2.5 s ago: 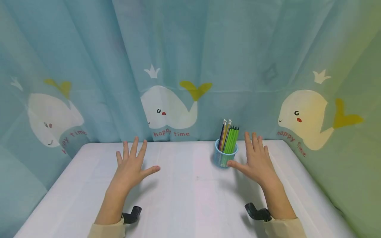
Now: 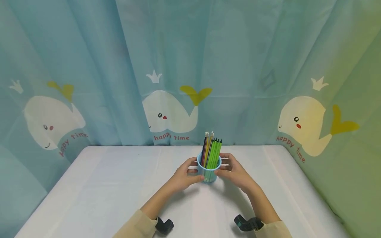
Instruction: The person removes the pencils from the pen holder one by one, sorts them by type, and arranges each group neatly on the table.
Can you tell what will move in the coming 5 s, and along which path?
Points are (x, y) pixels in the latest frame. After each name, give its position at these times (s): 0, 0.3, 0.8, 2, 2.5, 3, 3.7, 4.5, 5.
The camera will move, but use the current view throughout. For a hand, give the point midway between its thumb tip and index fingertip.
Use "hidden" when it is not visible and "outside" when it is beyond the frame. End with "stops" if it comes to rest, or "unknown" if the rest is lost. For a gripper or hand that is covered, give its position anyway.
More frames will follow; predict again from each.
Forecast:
light blue pen holder: (208, 168) (204, 172) (199, 180) (195, 183) stops
green pencil: hidden hidden hidden (207, 164) (219, 158) (222, 161) (220, 177) (216, 184) (216, 185)
left hand: (202, 167) (197, 171) (190, 176) stops
right hand: (217, 163) (212, 167) (206, 174) (207, 166) (221, 156) (222, 158) (218, 169) (215, 176) (214, 171)

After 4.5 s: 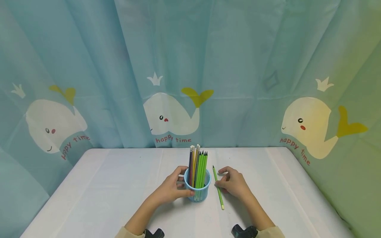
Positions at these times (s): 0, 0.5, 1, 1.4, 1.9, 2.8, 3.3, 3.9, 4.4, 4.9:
green pencil: hidden hidden (205, 170) (205, 170) (207, 170) (213, 168) (220, 164) (227, 164) (228, 165) (228, 174)
right hand: (217, 179) (216, 174) (207, 167) (206, 169) (205, 172) (213, 165) (221, 160) (227, 158) (226, 159) (226, 163)

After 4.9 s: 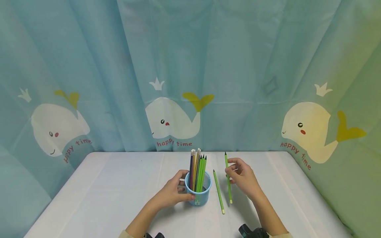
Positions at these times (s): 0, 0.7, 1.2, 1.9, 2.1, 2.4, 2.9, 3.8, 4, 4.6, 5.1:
green pencil: (229, 178) (225, 191) (221, 194) stops
green pencil: hidden hidden hidden (204, 173) (204, 173) (207, 174) (210, 175) (217, 172) (218, 170) (223, 167) (230, 168)
right hand: (226, 166) (224, 176) (219, 174) (207, 172) (206, 173) (207, 175) (210, 175) (219, 166) (221, 166) (228, 162) (232, 161)

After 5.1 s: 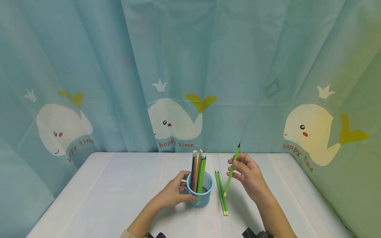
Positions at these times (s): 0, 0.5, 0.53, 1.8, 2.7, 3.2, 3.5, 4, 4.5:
green pencil: (232, 170) (234, 170) (235, 171) (226, 196) stops
green pencil: hidden hidden hidden hidden (203, 174) (204, 175) (204, 174) (210, 171) (220, 166)
right hand: (234, 162) (235, 162) (235, 162) (228, 176) (209, 176) (203, 179) (205, 175) (212, 168) (224, 159)

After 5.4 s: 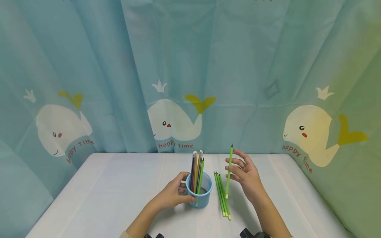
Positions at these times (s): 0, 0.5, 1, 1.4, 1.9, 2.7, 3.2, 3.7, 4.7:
green pencil: (229, 172) (232, 175) (231, 183) (228, 192) (229, 196) stops
green pencil: (201, 175) (201, 175) (201, 175) (201, 175) (201, 175) (201, 175) (205, 175) (221, 163) (236, 168)
right hand: (232, 159) (231, 163) (228, 172) (226, 179) (218, 172) (202, 172) (206, 169) (224, 157) (234, 159)

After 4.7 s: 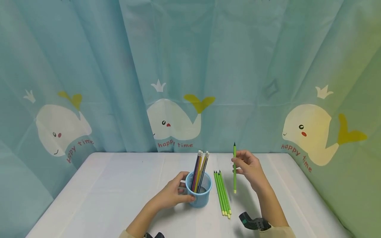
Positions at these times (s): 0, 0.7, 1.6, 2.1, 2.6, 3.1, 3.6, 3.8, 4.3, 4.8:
green pencil: (235, 168) (232, 180) (226, 192) (229, 201) stops
dark striped pencil with white eraser: (195, 172) (195, 172) (195, 172) (195, 172) (195, 172) (196, 171) (194, 170) (194, 169) (189, 163) (181, 157)
left hand: (193, 187) (193, 187) (193, 187) (192, 182) (191, 170) (196, 171) (195, 171) (195, 169) (191, 162) (182, 157)
right hand: (233, 158) (230, 167) (225, 179) (214, 175) (204, 181) (200, 184) stops

